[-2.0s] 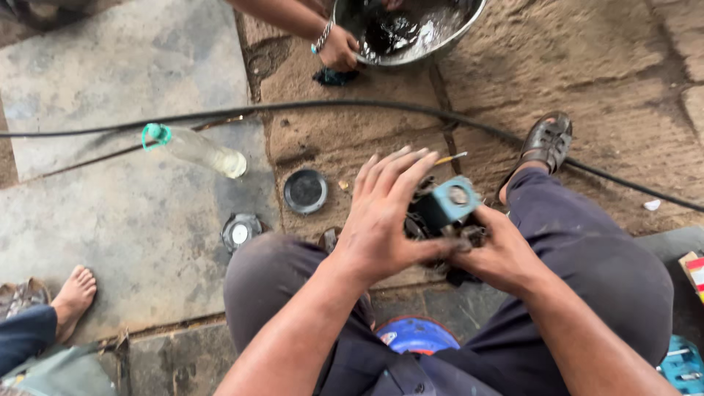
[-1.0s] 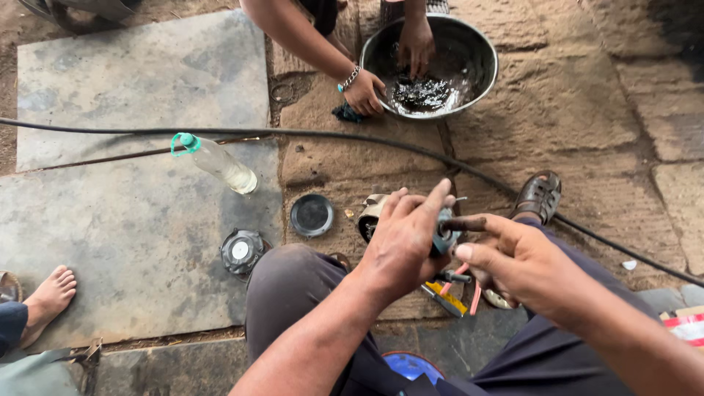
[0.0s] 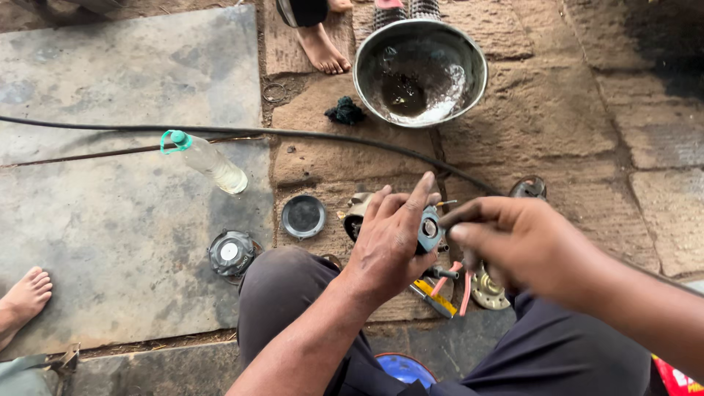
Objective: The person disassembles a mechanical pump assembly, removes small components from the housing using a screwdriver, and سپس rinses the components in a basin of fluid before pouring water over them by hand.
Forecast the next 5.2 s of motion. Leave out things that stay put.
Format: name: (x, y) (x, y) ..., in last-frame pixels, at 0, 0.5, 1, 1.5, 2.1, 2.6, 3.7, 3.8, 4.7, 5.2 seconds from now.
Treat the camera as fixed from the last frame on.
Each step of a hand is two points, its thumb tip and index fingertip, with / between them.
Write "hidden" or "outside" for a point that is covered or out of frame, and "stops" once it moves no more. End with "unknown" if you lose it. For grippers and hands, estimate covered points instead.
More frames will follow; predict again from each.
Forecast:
round metal pump housing with teal solenoid: (403, 233) (425, 231) (455, 255) (456, 226) (463, 222) (466, 229) (460, 241) (460, 242) (456, 265) (458, 274)
left hand: (431, 252)/(424, 173) (445, 244)/(430, 164) (471, 242)/(464, 156) (478, 244)/(468, 146) (477, 239)/(473, 169) (475, 237)/(463, 180) (500, 232)/(478, 176) (504, 233)/(482, 179) (472, 156)/(471, 185) (479, 160)/(469, 194)
right hand: (460, 235)/(451, 232) (467, 245)/(451, 193) (486, 231)/(434, 241) (513, 219)/(452, 187) (509, 206)/(461, 176) (503, 201)/(455, 185) (496, 203)/(448, 208) (496, 204)/(444, 213) (491, 202)/(442, 222) (487, 245)/(459, 258)

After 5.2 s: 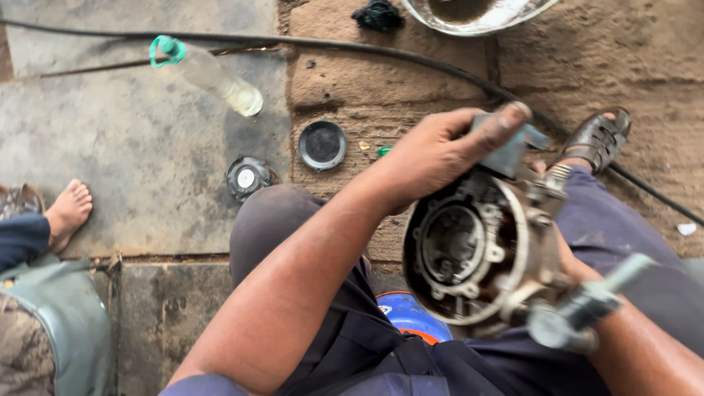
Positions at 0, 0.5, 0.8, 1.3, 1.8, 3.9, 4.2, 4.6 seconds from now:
round metal pump housing with teal solenoid: (484, 244) (495, 260) (501, 216) (472, 153) (483, 142) hidden (313, 99) (362, 91)
long screwdriver with green handle and yellow shaft: (386, 152) (386, 152) (386, 152) hidden hidden (438, 173) (448, 160) (493, 101)
left hand: (523, 113)/(509, 154) (502, 124)/(495, 178) (444, 76)/(467, 135) (401, 51)/(430, 86) (402, 61)/(417, 111) unknown
right hand: (534, 208)/(497, 216) (563, 239)/(535, 246) (600, 178)/(563, 177) (606, 173)/(582, 157) (572, 158)/(577, 132) (442, 158)/(443, 169) (452, 144)/(448, 148) (489, 84)/(485, 52)

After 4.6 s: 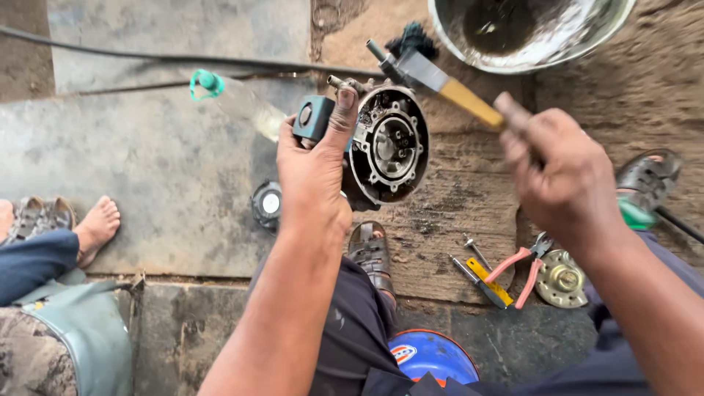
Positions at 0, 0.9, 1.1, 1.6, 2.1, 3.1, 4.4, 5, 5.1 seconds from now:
round metal pump housing with teal solenoid: (377, 141) (417, 162) (421, 159) (402, 150) (397, 147) (407, 149) (417, 166) (412, 136) (420, 145)
long screwdriver with green handle and yellow shaft: (528, 143) (520, 197) (512, 203) (556, 195) (514, 213) (563, 209) (577, 197) (445, 248) (467, 228)
left hand: (347, 100)/(322, 103) (377, 125)/(353, 115) (377, 120)/(354, 112) (398, 122)/(355, 112) (400, 121)/(349, 117) (424, 153)/(370, 125) (453, 170)/(403, 134) (445, 132)/(378, 117) (432, 121)/(376, 110)
right hand: (523, 134)/(518, 100) (509, 198)/(494, 182) (497, 199)/(482, 182) (529, 194)/(518, 168) (491, 187)/(488, 173) (522, 192)/(522, 175) (520, 187)/(517, 178) (449, 205)/(443, 193) (481, 189)/(470, 183)

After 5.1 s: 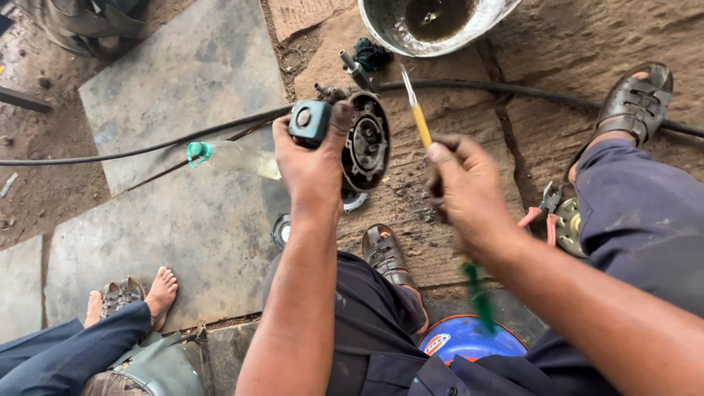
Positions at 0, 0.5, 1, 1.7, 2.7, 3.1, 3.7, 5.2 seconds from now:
long screwdriver with green handle and yellow shaft: (445, 196) (501, 167) (488, 167) (498, 161) (494, 129) (504, 147) (494, 171) (501, 146)
left hand: (345, 112)/(314, 117) (313, 120)/(298, 115) (311, 123)/(298, 117) (311, 123)/(298, 115) (307, 117)/(308, 108) (296, 112)/(299, 111) (307, 110)/(299, 110) (317, 111)/(304, 109)
right hand: (425, 156)/(418, 154) (434, 160)/(425, 136) (429, 158)/(425, 139) (429, 150)/(422, 132) (442, 138)/(433, 124) (433, 156)/(427, 138) (424, 171)/(421, 152) (432, 155)/(427, 139)

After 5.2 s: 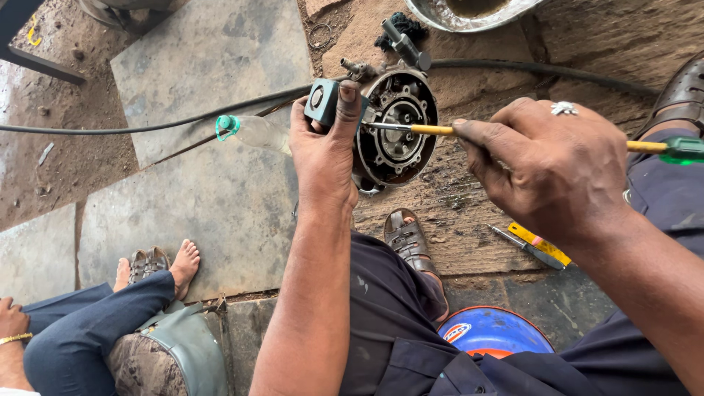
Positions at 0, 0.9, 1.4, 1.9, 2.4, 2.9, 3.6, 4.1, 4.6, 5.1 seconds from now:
round metal pump housing with teal solenoid: (385, 123) (381, 122) (390, 124) (387, 124) (426, 132) (443, 136) (439, 160) (424, 162) (429, 154) (426, 131)
long screwdriver with green handle and yellow shaft: (544, 140) (542, 145) (541, 145) (542, 146) (508, 171) (459, 164) (630, 50) (598, 128) (586, 146) (535, 196)
left hand: (345, 96)/(331, 94) (351, 93)/(332, 92) (348, 92)/(333, 92) (349, 93)/(334, 92) (375, 98)/(370, 104) (400, 103)/(391, 106) (380, 121)/(381, 118) (374, 122)/(372, 120) (356, 115)/(367, 124) (357, 113)/(360, 115)
right hand: (466, 146)/(461, 129) (466, 155)/(463, 138) (466, 148)/(470, 132) (468, 153)/(466, 136) (433, 157)/(446, 138) (430, 170)/(434, 146) (571, 40)/(593, 59) (525, 129)/(536, 114) (515, 147)/(528, 135) (479, 173)/(483, 169)

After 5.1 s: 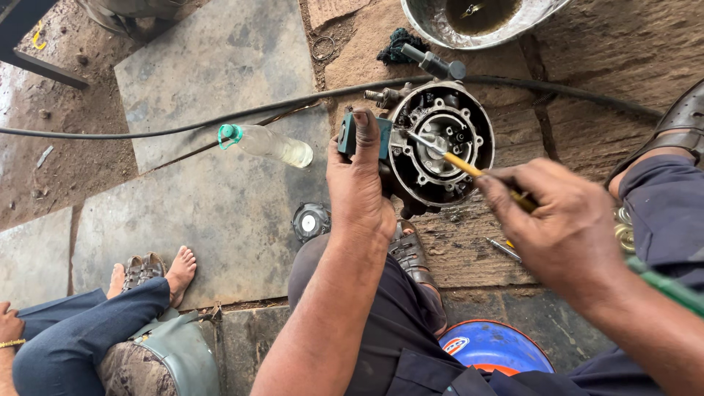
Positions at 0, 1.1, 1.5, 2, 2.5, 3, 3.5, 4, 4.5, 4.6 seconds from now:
round metal pump housing with teal solenoid: (431, 143) (427, 134) (428, 135) (425, 138) (423, 141) (420, 142) (411, 136) (421, 153) stops
long screwdriver with green handle and yellow shaft: (539, 211) (520, 218) (520, 212) (519, 206) (523, 197) (546, 191) (594, 164) (597, 145) (571, 154) (583, 158)
left hand: (365, 123)/(365, 124) (359, 125)/(354, 123) (365, 127)/(355, 124) (368, 130)/(356, 129) (354, 129)/(349, 126) (353, 132)/(349, 125) (403, 148)/(368, 123) (414, 170)/(386, 125) (369, 143)/(361, 115) (375, 142)/(362, 115)
right hand: (484, 187)/(488, 182) (479, 189)/(479, 190) (474, 189)/(474, 187) (474, 185)/(475, 183) (476, 189)/(480, 175) (475, 195)/(487, 176) (504, 169)/(525, 144) (517, 161)/(536, 156) (509, 161)/(519, 150) (511, 162)/(529, 149)

